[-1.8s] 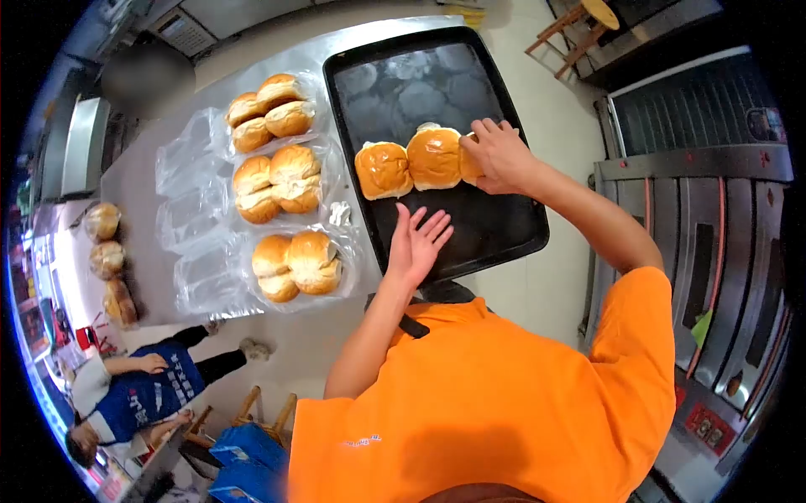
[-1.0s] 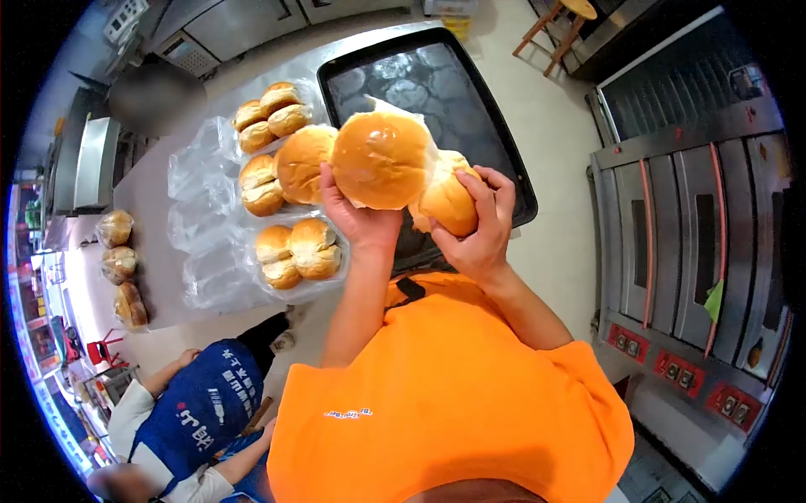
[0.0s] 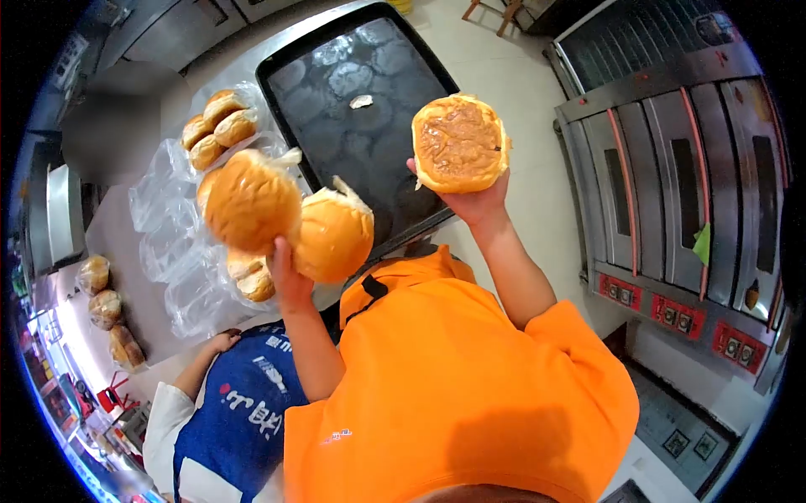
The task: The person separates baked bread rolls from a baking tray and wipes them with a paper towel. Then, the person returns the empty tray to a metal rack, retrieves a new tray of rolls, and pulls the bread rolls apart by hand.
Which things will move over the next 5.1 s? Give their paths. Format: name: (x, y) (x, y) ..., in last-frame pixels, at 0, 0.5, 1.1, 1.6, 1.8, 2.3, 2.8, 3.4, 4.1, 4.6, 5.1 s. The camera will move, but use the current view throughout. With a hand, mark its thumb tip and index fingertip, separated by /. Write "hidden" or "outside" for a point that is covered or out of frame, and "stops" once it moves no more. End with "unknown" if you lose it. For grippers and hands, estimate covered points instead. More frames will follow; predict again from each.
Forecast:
golden bread roll: (460, 145) (471, 140) (579, 194) (611, 205) (608, 179) (427, 100) (247, 268) (265, 308) stops
golden bread roll: (332, 235) (405, 231) (478, 278) (504, 266) (500, 256) (472, 265) (351, 216) (384, 151) (484, 159) (498, 138) (371, 132)
golden bread roll: (252, 202) (350, 142) (515, 179) (532, 172) (510, 166) (448, 164) (253, 180) (309, 131) (251, 153) (325, 237) (369, 282)
left hand: (275, 242)/(276, 214) (339, 198)/(389, 141) (528, 184)/(545, 203) (567, 217)/(593, 189) (536, 205)/(558, 172) (416, 243)/(438, 190) (259, 265)/(234, 231) (323, 178)/(295, 140) (206, 241)/(212, 159) (242, 292)/(260, 239) (250, 301)/(246, 296)
right hand: (501, 132)/(459, 109) (517, 131)/(487, 113) (614, 204)/(609, 176) (649, 222)/(636, 190) (637, 199)/(627, 166) (465, 104)/(425, 102) (249, 287)/(226, 265) (368, 199)/(364, 128) (527, 169)/(499, 134) (548, 139)/(504, 107) (370, 95)/(332, 105)

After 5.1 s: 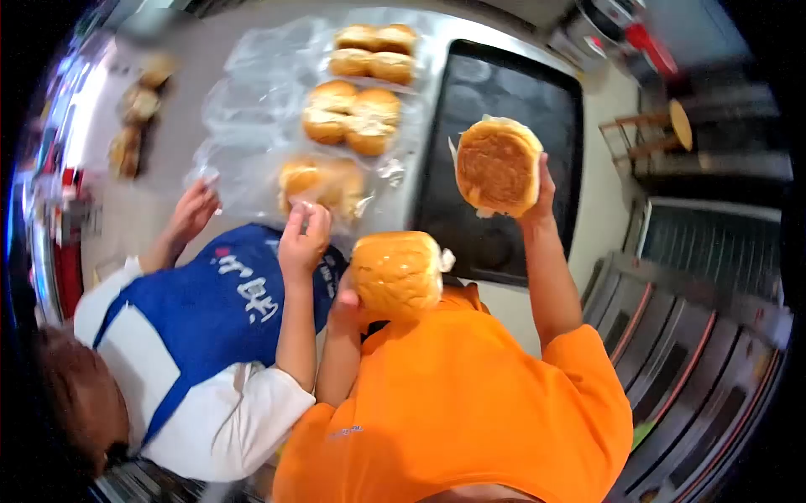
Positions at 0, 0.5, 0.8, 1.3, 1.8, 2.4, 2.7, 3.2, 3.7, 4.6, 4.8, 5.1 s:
golden bread roll: (497, 166) (334, 108) (346, 109) (346, 109) (346, 109) (346, 109) (346, 109) (346, 109) (346, 109) hidden hidden hidden
golden bread roll: (397, 274) (382, 246) (405, 193) (505, 192) (467, 147) (366, 37) (369, 39) (369, 39) (369, 39) hidden hidden hidden
left hand: (293, 211)/(295, 204) (273, 269)/(308, 254) (396, 238)/(365, 183) (436, 234)/(436, 230) (374, 237)/(378, 233) (342, 276)/(344, 255) (371, 268)/(375, 249) (441, 317)/(439, 310) (409, 421)/(401, 414) (346, 490)/(341, 491) outside outside
right hand: (542, 149)/(506, 127) (322, 117)/(321, 81) (408, 240)/(417, 163) (556, 194)/(512, 166) (518, 143)/(476, 129) (352, 51)/(365, 5) (464, 123)/(480, 97) (511, 240)/(510, 223) (412, 384)/(416, 382) (341, 483)/(346, 482) outside outside

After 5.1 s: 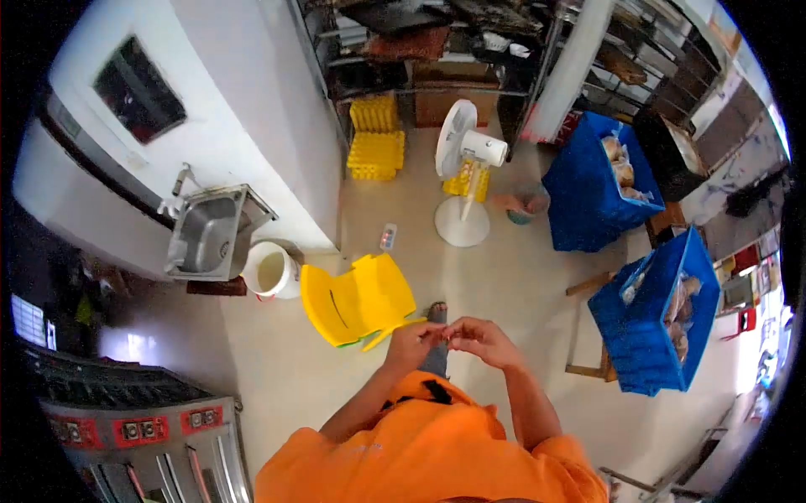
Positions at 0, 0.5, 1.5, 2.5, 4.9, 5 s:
dark metal baking tray with browned rim: hidden hidden outside outside (434, 22) (471, 9)
slab of joined golden bread rolls: hidden hidden outside outside (424, 9) outside
left hand: (436, 333)/(441, 329) (436, 225)/(437, 224) (374, 116)/(379, 126) (357, 107)/(364, 113) (537, 55)/(489, 70) (564, 37)/(520, 47)
right hand: (452, 345)/(446, 338) (485, 185)/(478, 183) outside outside (502, 60)/(495, 59) (508, 37)/(505, 39)

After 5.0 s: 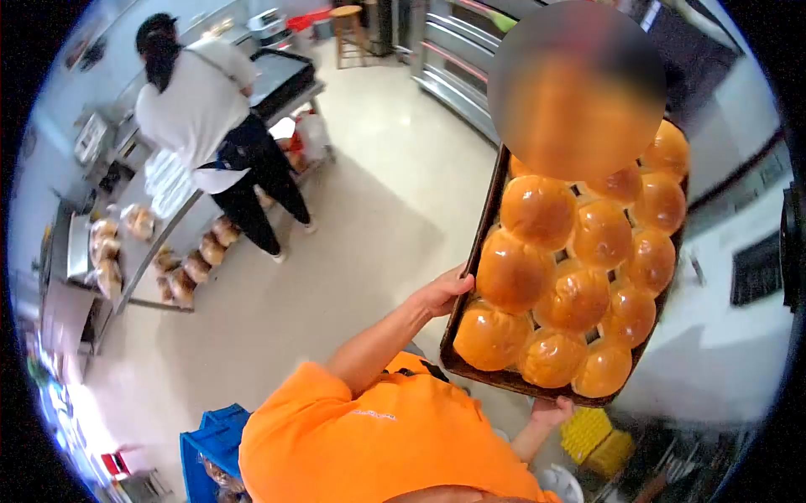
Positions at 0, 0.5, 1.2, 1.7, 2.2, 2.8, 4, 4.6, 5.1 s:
dark metal baking tray with browned rim: (573, 245) (493, 197) (481, 169) (466, 149) (397, 145) (463, 167) (424, 180) (360, 160) (364, 178)
slab of joined golden bread rolls: (592, 233) (498, 170) (484, 149) (466, 127) (416, 147) (461, 147) (440, 166) (353, 142) (360, 162)
left hand: (470, 279)/(501, 265) (323, 270)/(381, 263) (288, 285)/(359, 262) (267, 315)/(343, 275) (268, 405)/(303, 321) (480, 406)/(428, 320) (177, 314)/(183, 296) (203, 376)/(230, 388) (236, 371)/(288, 420)
right hand: (560, 397)/(561, 395) (591, 408)/(587, 352) (631, 380)/(619, 322) (634, 377)/(614, 314) (622, 369)/(581, 307) (687, 249)/(654, 225) (666, 178)/(634, 189) (650, 234)/(620, 246) (599, 153)/(609, 197)

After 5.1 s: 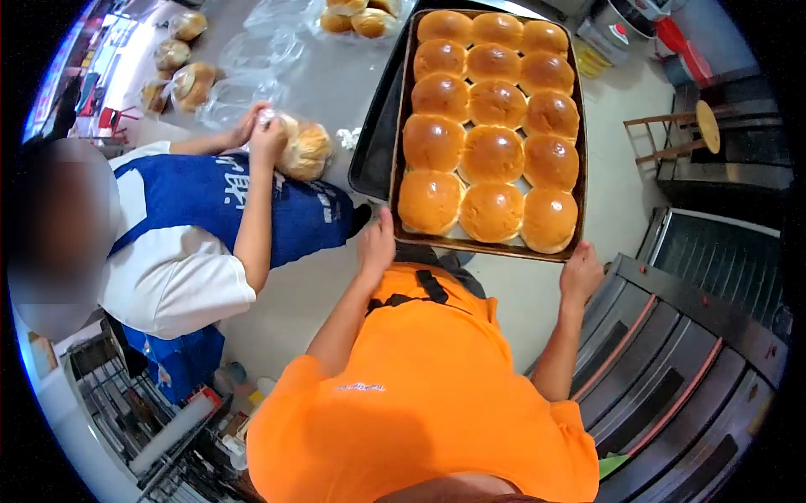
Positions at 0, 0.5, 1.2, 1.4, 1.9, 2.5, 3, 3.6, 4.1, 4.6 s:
dark metal baking tray with browned rim: (491, 128) (471, 118) stops
slab of joined golden bread rolls: (495, 116) (475, 105) stops
crumpled white paper towel: (349, 137) (349, 137) (349, 137) (349, 137) (349, 137) (356, 139) (425, 157) (535, 196) (549, 217) (469, 229)
left hand: (387, 210)/(391, 232) (329, 144)/(336, 146) (510, 208)/(510, 206) (368, 167)/(382, 180) (359, 156)/(355, 153) (353, 141)/(350, 139) (480, 230)/(481, 200) (451, 215)/(464, 218) (419, 206)/(432, 205) (467, 231)/(482, 234)
right hand: (579, 239)/(575, 250) (579, 250)/(580, 246) (596, 277)/(589, 273) (584, 250)/(579, 248) (556, 226)/(556, 222) (560, 221)/(560, 215) (489, 251)/(498, 220) (548, 208)/(548, 200) (557, 229)/(561, 220) (489, 244)/(494, 237)

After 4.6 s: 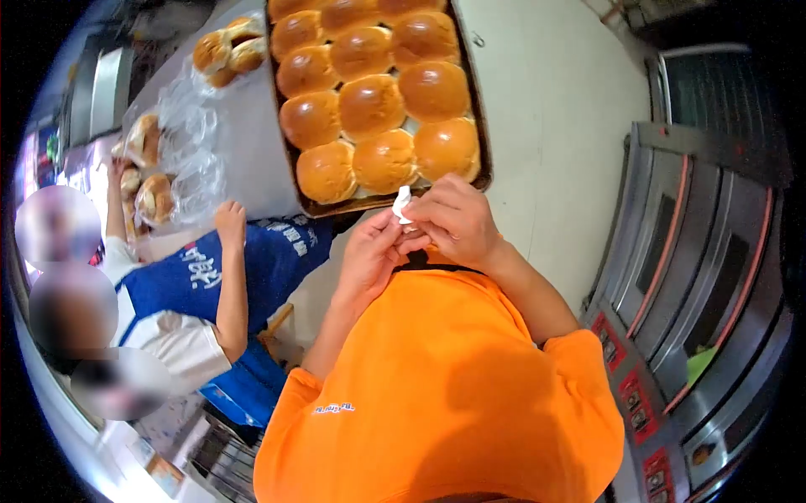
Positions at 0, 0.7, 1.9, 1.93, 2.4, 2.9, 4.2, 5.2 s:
slab of joined golden bread rolls: (365, 69) (365, 69) (357, 65) (358, 65) (356, 57) (351, 5) (355, 58) (349, 62)
crumpled white paper towel: (403, 206) (294, 230) (287, 173) stops
left hand: (393, 215)/(416, 206) (293, 223)/(292, 228) (289, 198)/(285, 192) (292, 194)/(286, 188) (278, 180)/(284, 175) (229, 111)/(275, 90) (210, 70)/(267, 59) (215, 131)/(271, 98)
right hand: (418, 219)/(415, 212) (393, 162)/(388, 156) (460, 158)/(479, 147) (461, 157)/(480, 147) (458, 148)/(466, 144) (475, 21)/(435, 46) (352, 28)/(382, 43) (450, 35)/(407, 65)

